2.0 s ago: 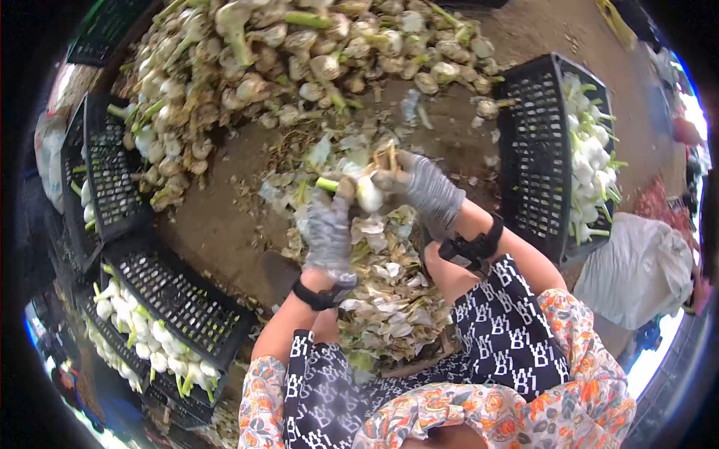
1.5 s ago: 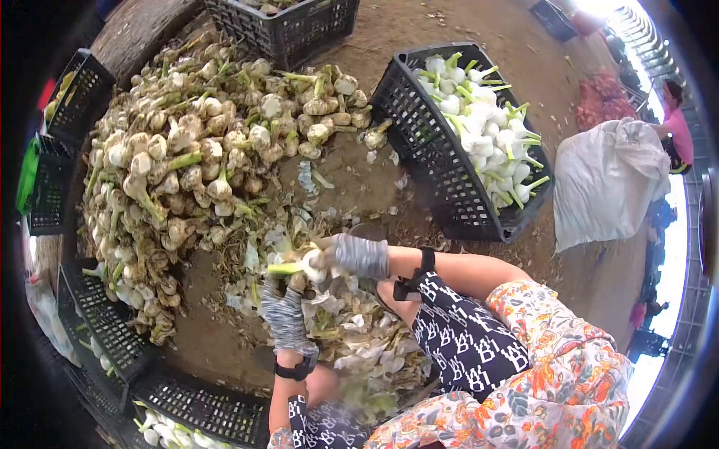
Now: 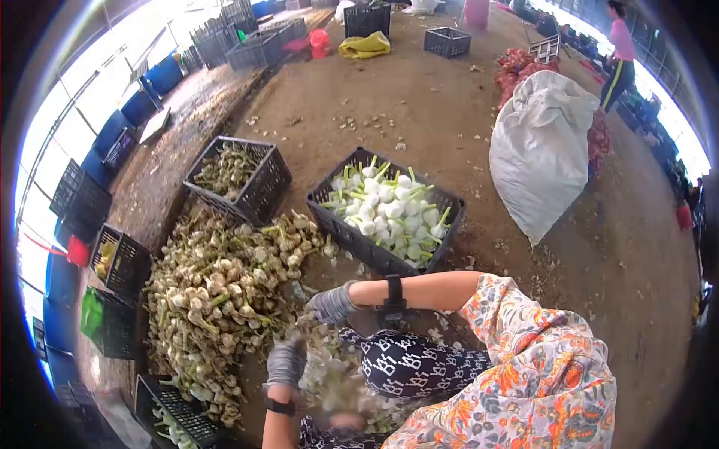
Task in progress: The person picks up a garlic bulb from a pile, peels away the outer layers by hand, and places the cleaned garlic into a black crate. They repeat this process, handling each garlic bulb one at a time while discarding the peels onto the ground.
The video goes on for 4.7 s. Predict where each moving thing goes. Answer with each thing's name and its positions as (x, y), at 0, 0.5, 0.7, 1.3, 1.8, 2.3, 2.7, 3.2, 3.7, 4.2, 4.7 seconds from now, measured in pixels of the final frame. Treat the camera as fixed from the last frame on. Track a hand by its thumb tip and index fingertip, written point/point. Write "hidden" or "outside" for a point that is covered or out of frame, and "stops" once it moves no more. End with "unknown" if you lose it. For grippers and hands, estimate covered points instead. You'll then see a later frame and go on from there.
heap of garlic peels: (335, 376) (335, 376) (335, 376) (335, 376) (335, 376) (360, 383) (398, 400) (392, 393) (396, 376) stops
left hand: (305, 352)/(298, 343) (269, 350)/(273, 334) (279, 361)/(274, 344) (311, 378)/(301, 377) (267, 373)/(252, 364) (295, 360)/(286, 349) (373, 400)/(366, 396) (331, 406)/(321, 401) (306, 417)/(301, 413) outside (378, 423)/(369, 423)
right hand: (323, 323)/(319, 317) (273, 340)/(255, 328) (280, 359)/(268, 347) (289, 392)/(293, 389) (280, 302)/(273, 296) (298, 342)/(297, 340) (372, 385)/(368, 381) (340, 386)/(332, 380) (274, 351)/(264, 347) (271, 306)/(275, 301) (346, 347)/(345, 337)

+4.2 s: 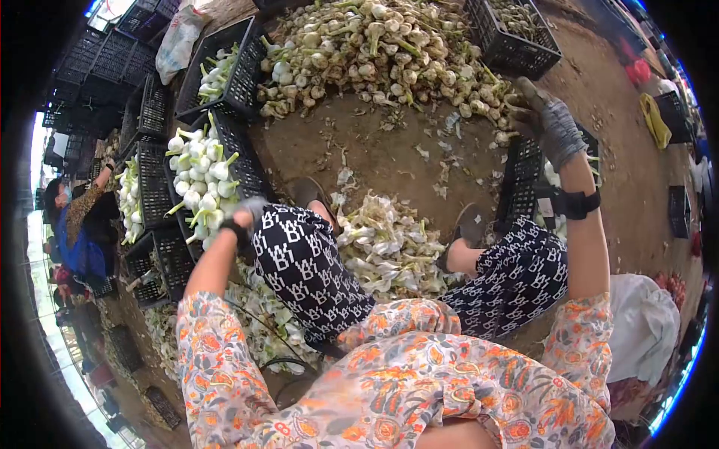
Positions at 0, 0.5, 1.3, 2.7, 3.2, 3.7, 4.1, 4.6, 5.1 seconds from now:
heap of garlic peels: (388, 247) (388, 247) (331, 295) (267, 308) hidden hidden hidden hidden hidden
garlic bulb with pale green stem: hidden hidden hidden hidden hidden (458, 68) (405, 93) (401, 106) (395, 107)
left hand: (264, 204)/(259, 202) (359, 250)/(353, 241) (321, 285)/(312, 282) (335, 288)/(334, 285) (336, 98)/(340, 100) (394, 124)/(393, 109) (406, 94)/(403, 91) (413, 115)/(393, 98) (401, 113)/(387, 103)
right hand: (521, 86)/(514, 90) (474, 179)/(475, 175) (390, 150)/(394, 145) (592, 117)/(586, 103) (477, 91)/(479, 89) (457, 69)/(462, 64) (409, 100)/(412, 89) (410, 99)/(412, 105) (407, 105)/(408, 106)

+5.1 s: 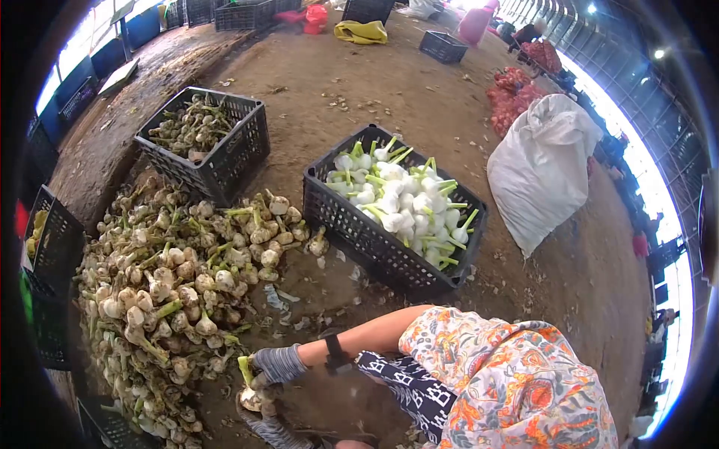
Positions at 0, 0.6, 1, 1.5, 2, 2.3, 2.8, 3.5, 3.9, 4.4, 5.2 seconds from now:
garlic bulb with pale green stem: (252, 396) (242, 396) (254, 406) (259, 403) (253, 405) (241, 401) (248, 412) hidden hidden hidden hidden
large garlic bulb with thick stem: hidden hidden hidden hidden hidden hidden hidden (167, 287) (178, 356) (222, 395) (239, 400)
left hand: (263, 397)/(239, 392) (240, 402)/(230, 394) (232, 407)/(248, 394) (243, 400)/(243, 397) (235, 418)/(236, 397) (236, 414)/(236, 400) (232, 423)/(237, 411) (176, 406)/(172, 398) (210, 391)/(173, 383) (241, 398)/(208, 392) (218, 412)/(213, 397)
right hand: (255, 388)/(254, 380) (250, 392)/(248, 385) (261, 394)/(257, 393) (261, 386)/(258, 384) (252, 381)/(256, 385) (276, 377)/(259, 375) (241, 389)/(235, 386) (181, 310)/(168, 293) (195, 333)/(187, 326) (216, 382)/(216, 373) (251, 390)/(233, 378)

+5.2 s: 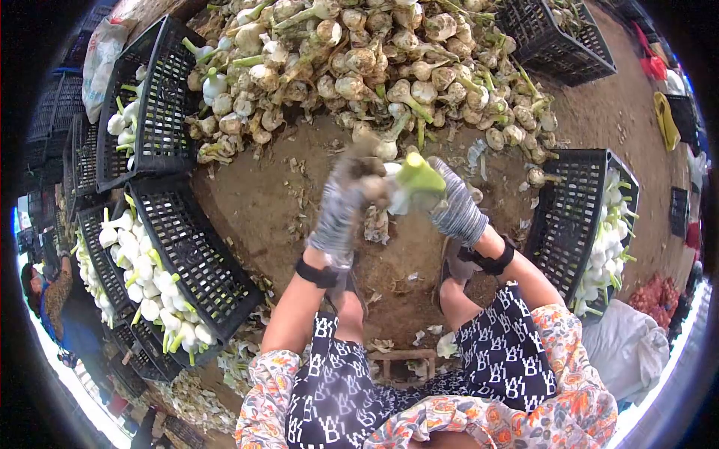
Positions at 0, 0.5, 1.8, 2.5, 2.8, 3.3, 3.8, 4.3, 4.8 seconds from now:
large garlic bulb with thick stem: (399, 185) (400, 187) (386, 188) (384, 205) (386, 200) (388, 204) (387, 202) (389, 199) (394, 198)
left hand: (375, 169)/(376, 149) (388, 185)/(384, 169) (360, 178)/(373, 185) (375, 180)/(362, 187) (369, 184)/(361, 191) (369, 188)/(362, 190) (372, 188)/(361, 187) (377, 188)/(364, 196) (376, 192)/(365, 187)
right hand: (419, 193)/(417, 163) (448, 146)/(434, 150) (430, 163)/(423, 157) (405, 200)/(407, 187) (405, 203)/(410, 186) (396, 206)/(406, 187) (402, 210)/(405, 193) (410, 200)/(410, 182) (420, 190)/(417, 176)

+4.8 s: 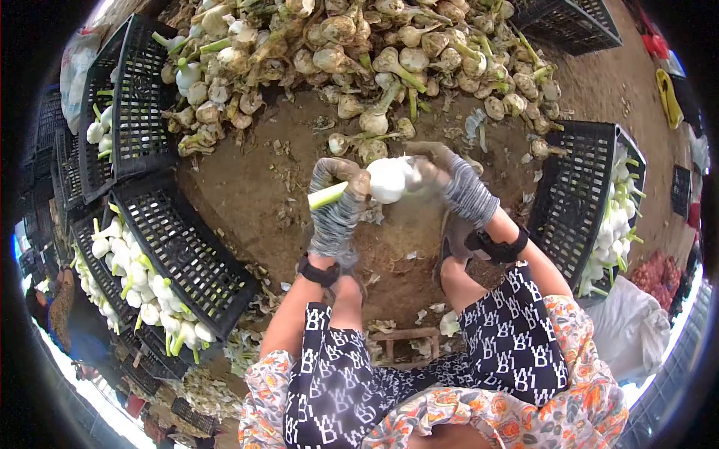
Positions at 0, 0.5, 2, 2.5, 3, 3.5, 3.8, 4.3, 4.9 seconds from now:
large garlic bulb with thick stem: (385, 181) (345, 167) hidden hidden hidden hidden hidden hidden hidden
garlic bulb with long green stem: (374, 120) (374, 120) (360, 146) (367, 156) (361, 169) (372, 178) (348, 149) (344, 159) (289, 164)
left hand: (364, 176)/(351, 172) (312, 164)/(337, 150) (338, 141)/(358, 138) (334, 138)/(356, 132) (333, 144)/(373, 151) (359, 183)/(359, 166) (319, 150)/(342, 133) (318, 156)/(334, 146) (260, 159)/(276, 156)
right hand: (414, 170)/(410, 153) (408, 234)/(399, 223) (386, 146)/(379, 135) (397, 159)/(390, 153) (416, 156)/(391, 148) (410, 132)/(400, 135) (438, 148)/(417, 152) (367, 167)/(365, 138) (313, 171)/(311, 131)

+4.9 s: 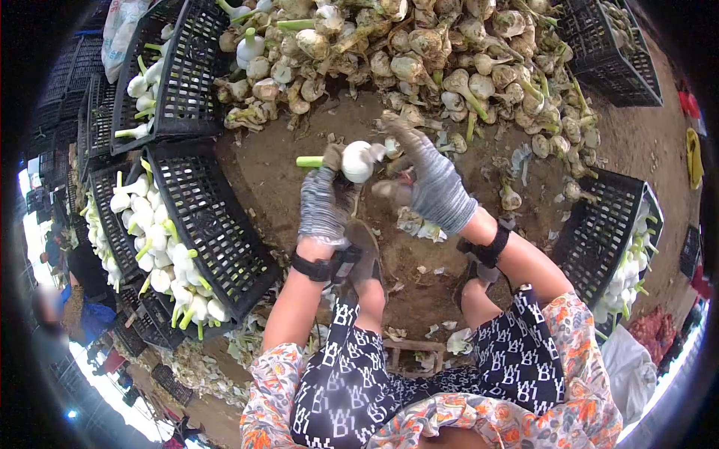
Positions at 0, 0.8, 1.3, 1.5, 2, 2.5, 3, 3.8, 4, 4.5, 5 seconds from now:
garlic bulb with thin green stem: hidden hidden (414, 177) (421, 176) (432, 179) (420, 194) (437, 192) (439, 200) (440, 202) (434, 183) (412, 172)
left hand: (329, 150)/(343, 151) (164, 115)/(182, 100) (405, 186)/(383, 157) (437, 205)/(415, 152) (446, 209)/(425, 149) (404, 159)/(426, 183) (441, 188)/(432, 170) (430, 190)/(441, 168) (427, 190)/(440, 169) (415, 168)/(420, 158) (386, 162)/(393, 155)
right hand: (386, 175)/(392, 137) (417, 178)/(415, 161) (425, 168)/(424, 158) (436, 171)/(434, 160) (453, 169)/(449, 164) (455, 201)/(446, 190) (465, 189)/(457, 177) (449, 185)/(452, 177) (461, 188)/(456, 180) (461, 228)/(455, 218) (468, 198)/(465, 178)

